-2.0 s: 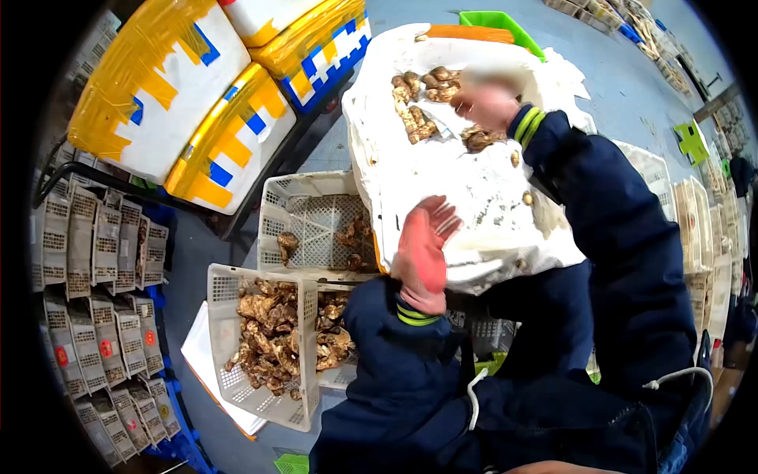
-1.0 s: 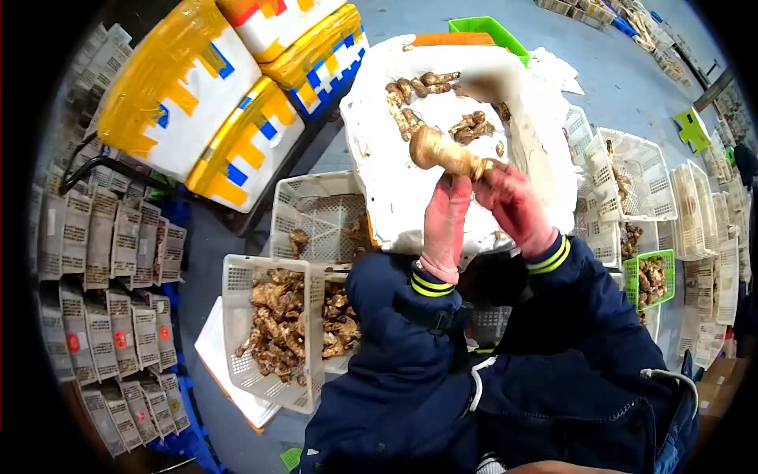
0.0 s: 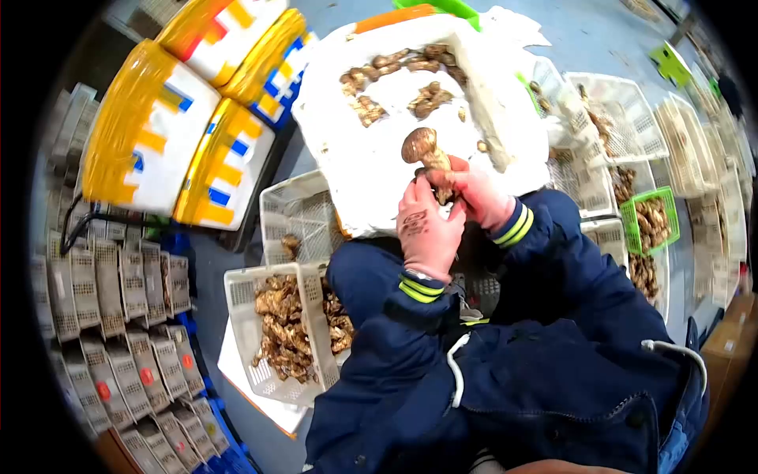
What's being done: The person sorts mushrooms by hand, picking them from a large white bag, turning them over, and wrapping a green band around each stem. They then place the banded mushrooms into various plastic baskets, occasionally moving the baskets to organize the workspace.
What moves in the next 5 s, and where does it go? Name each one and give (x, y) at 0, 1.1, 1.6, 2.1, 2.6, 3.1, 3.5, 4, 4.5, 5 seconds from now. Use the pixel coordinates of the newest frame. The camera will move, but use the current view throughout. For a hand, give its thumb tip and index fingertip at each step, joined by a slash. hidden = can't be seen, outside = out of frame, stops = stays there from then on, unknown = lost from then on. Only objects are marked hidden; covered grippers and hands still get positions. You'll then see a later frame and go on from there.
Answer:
large brown-capped mushroom: (431, 159) (414, 179) (447, 185) (436, 173) (455, 173) (464, 167) (447, 177) (447, 184) (572, 125) (573, 199)
left hand: (457, 198)/(428, 173) (399, 176)/(421, 171) (434, 180)/(452, 182) (434, 171)/(450, 171) (438, 174)/(452, 177) (422, 180)/(427, 177) (416, 166)/(443, 157) (420, 174)/(447, 162) (421, 178)/(429, 157) (405, 179)/(423, 171)
right hand: (435, 170)/(424, 162) (453, 207)/(446, 177) (487, 148)/(465, 145) (474, 195)/(464, 171) (475, 178)/(462, 179) (486, 164)/(469, 175) (506, 157)/(477, 162) (523, 151)/(500, 151) (579, 136)/(564, 137) (581, 193)/(579, 179)

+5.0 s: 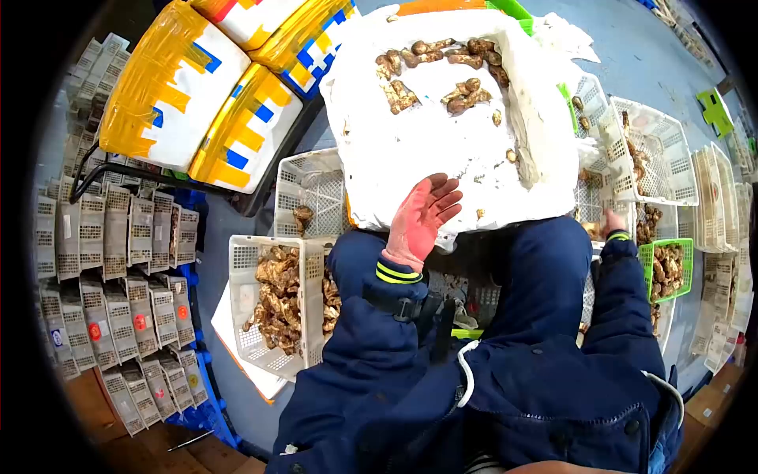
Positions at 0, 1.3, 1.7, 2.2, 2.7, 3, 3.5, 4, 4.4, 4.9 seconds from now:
pale long-stemmed mushroom: (391, 95) (400, 145) (435, 185) (625, 156) hidden hidden hidden hidden hidden hidden
dark-capped mushroom: (404, 103) (404, 103) (404, 103) (404, 103) (404, 103) (404, 103) (403, 104) (447, 202) (472, 202) hidden
left hand: (420, 180)/(442, 174) (418, 156)/(425, 146) (441, 180)/(453, 178) (476, 194)/(484, 185) (444, 187)/(462, 187) (420, 189)/(444, 188) (409, 175)/(428, 172) (458, 204)/(460, 191) (482, 230)/(458, 185) (477, 217)/(480, 206)
right hand: (603, 224)/(605, 209) (447, 178)/(443, 146) (511, 206)/(499, 187) (612, 182)/(602, 173) (601, 131)/(597, 126) (410, 85)/(403, 79) (422, 97)/(417, 88) (515, 198)/(502, 183) (468, 224)/(470, 176) (646, 288)/(654, 283)

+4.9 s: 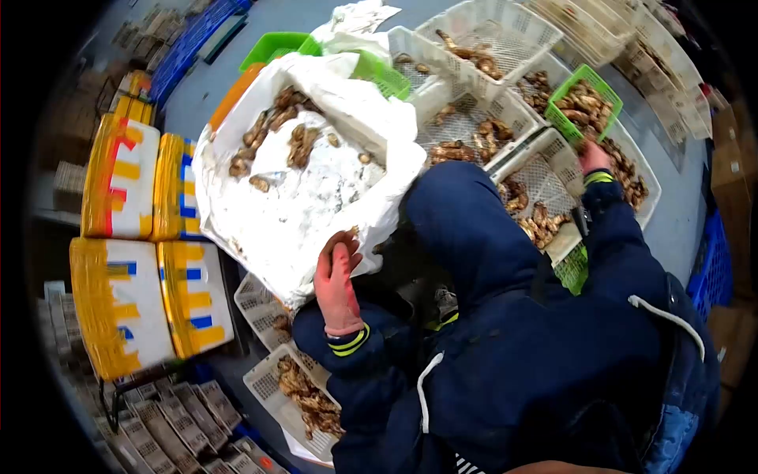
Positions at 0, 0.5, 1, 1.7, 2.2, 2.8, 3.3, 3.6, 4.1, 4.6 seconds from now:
slim closed-cap mushroom: (284, 117) (284, 117) (284, 117) (351, 193) (352, 197) (495, 140) hidden hidden hidden hidden
left hand: (337, 245)/(341, 231) (336, 240)/(343, 228) (283, 273)/(290, 260) (299, 259)/(319, 239) (312, 256)/(327, 262) (368, 265)/(381, 258) (377, 258)/(390, 252) (346, 253)/(365, 253) (284, 272)/(303, 276) (292, 254)/(306, 246)
right hand: (574, 142)/(579, 131) outside (286, 127)/(277, 126) (306, 219)/(291, 194) (313, 238)/(295, 213) (537, 146)/(530, 119) (617, 222)/(621, 220) (458, 40)/(446, 36) (276, 128)/(272, 130) (248, 118)/(242, 107)

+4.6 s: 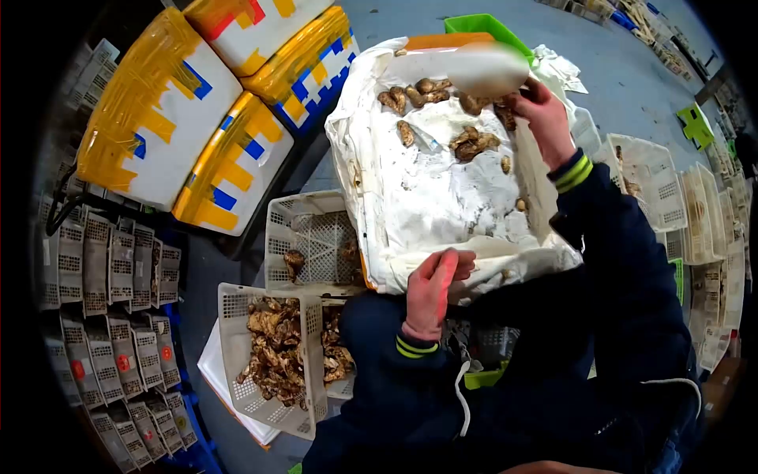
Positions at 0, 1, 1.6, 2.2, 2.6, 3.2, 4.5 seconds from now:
small round-capped mushroom: (503, 104) (506, 298) (467, 287) (655, 278) hidden hidden hidden
left hand: (450, 251)/(464, 253) (494, 295)/(522, 293) (465, 279)/(477, 281) (565, 296)/(556, 285) (561, 284)/(556, 284) (545, 296)/(547, 290) (408, 251)/(424, 247)
right hand: (515, 93)/(509, 76) (525, 272)/(505, 242) (546, 273)/(529, 256) (651, 281)/(648, 279) (649, 301)/(651, 303) (644, 293)/(640, 290) (482, 100)/(491, 100)

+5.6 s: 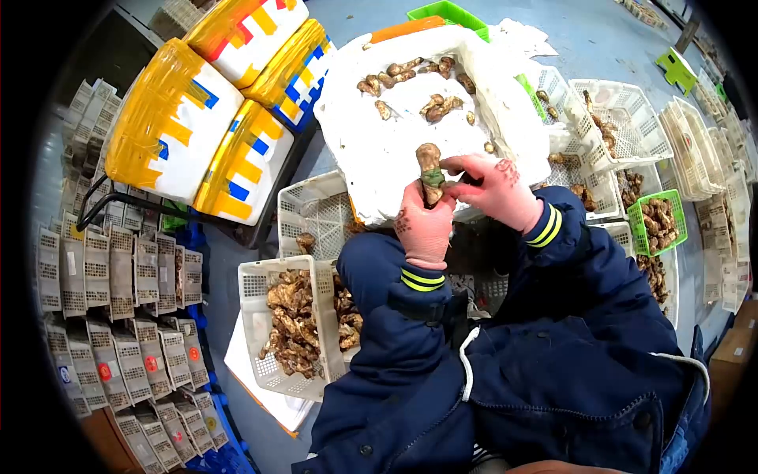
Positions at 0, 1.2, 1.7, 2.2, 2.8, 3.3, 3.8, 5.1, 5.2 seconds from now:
mushroom with green band: (431, 173) (435, 183) (435, 181) (439, 184) (443, 176) (439, 177) (447, 179) hidden hidden
left hand: (453, 185)/(437, 180) (455, 200)/(428, 193) (451, 195)/(428, 189) (458, 201)/(434, 190) (460, 191)/(445, 180) (456, 194)/(438, 177) (465, 208)/(447, 180) (348, 208)/(352, 198) (350, 207)/(353, 197)
right hand: (453, 186)/(447, 168) (455, 187)/(451, 175) (459, 183)/(446, 168) (459, 185)/(452, 173) (468, 168)/(462, 160) (462, 184)/(458, 170) (467, 190)/(464, 174) (440, 265)/(439, 259) (435, 260)/(435, 254)

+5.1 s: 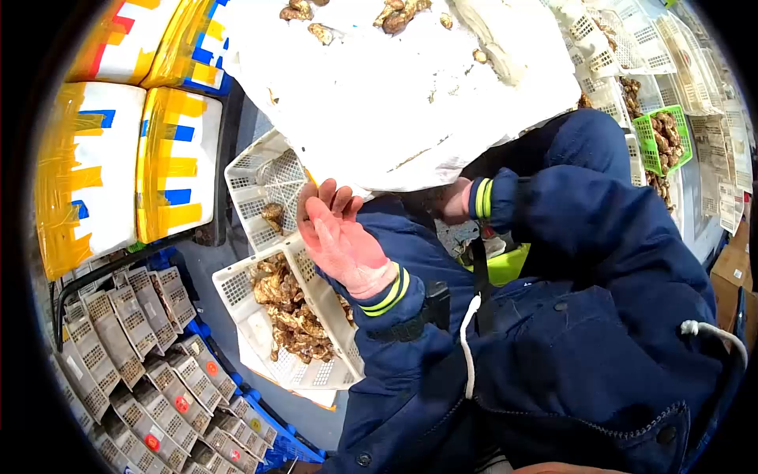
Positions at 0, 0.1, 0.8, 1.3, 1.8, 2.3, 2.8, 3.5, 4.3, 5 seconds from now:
mushroom with green band: hidden hidden hidden (490, 252) (494, 193) (491, 190) (498, 198) (487, 197) (496, 196) (487, 192)
left hand: (309, 210)/(309, 183) (310, 208)/(310, 184) (349, 178)/(350, 163) (403, 201)/(479, 136) (437, 159)/(480, 120) (449, 170)/(487, 133) (471, 177)/(489, 144) (474, 175)/(475, 150) (475, 169)/(476, 145) (447, 171)/(477, 141)
right hand: (443, 215)/(438, 206) (431, 204)/(428, 195) (429, 202)/(426, 190) (540, 265)/(504, 296) (555, 194)/(549, 171) (532, 179)/(523, 150) (536, 188)/(533, 181) (515, 201)/(516, 185) (528, 199)/(524, 172) (530, 200)/(519, 171)

